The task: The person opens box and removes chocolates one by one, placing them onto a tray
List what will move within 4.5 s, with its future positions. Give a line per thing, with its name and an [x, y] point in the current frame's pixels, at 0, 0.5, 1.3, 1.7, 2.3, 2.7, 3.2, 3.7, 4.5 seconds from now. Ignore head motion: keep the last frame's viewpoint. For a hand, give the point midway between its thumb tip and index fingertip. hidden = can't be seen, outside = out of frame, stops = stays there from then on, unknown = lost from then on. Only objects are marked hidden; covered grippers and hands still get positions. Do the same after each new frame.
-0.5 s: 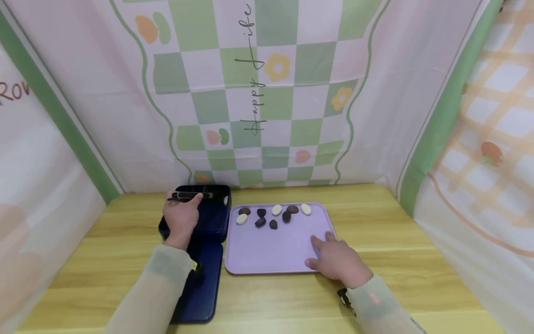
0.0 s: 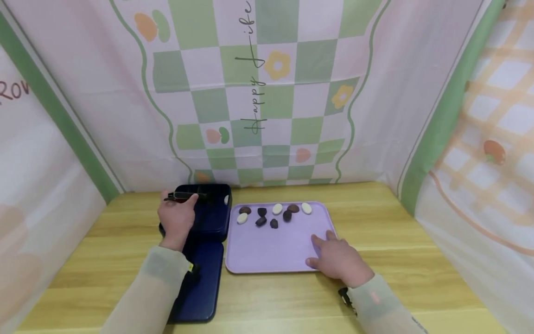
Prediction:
black and silver tongs: [190, 196] [176, 195] [226, 191] [246, 199] [272, 209] [272, 209] [246, 192] [186, 185] [190, 201]
rectangular brown chocolate: hidden [212, 198] [268, 193] [278, 202] [293, 214] [301, 221] stops
left hand: [197, 194] [183, 191] [226, 187] [249, 196] [280, 207] [281, 207] [250, 192] [194, 184] [194, 199]

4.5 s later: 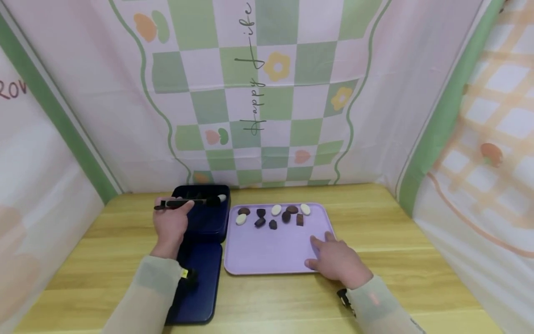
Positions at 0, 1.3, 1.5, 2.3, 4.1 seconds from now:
black and silver tongs: [189, 202] [176, 200] [176, 196] [255, 199] [127, 198]
oval white chocolate: [222, 198] [219, 189] [221, 183] [299, 196] [315, 220]
left hand: [193, 200] [181, 196] [180, 192] [257, 197] [136, 195]

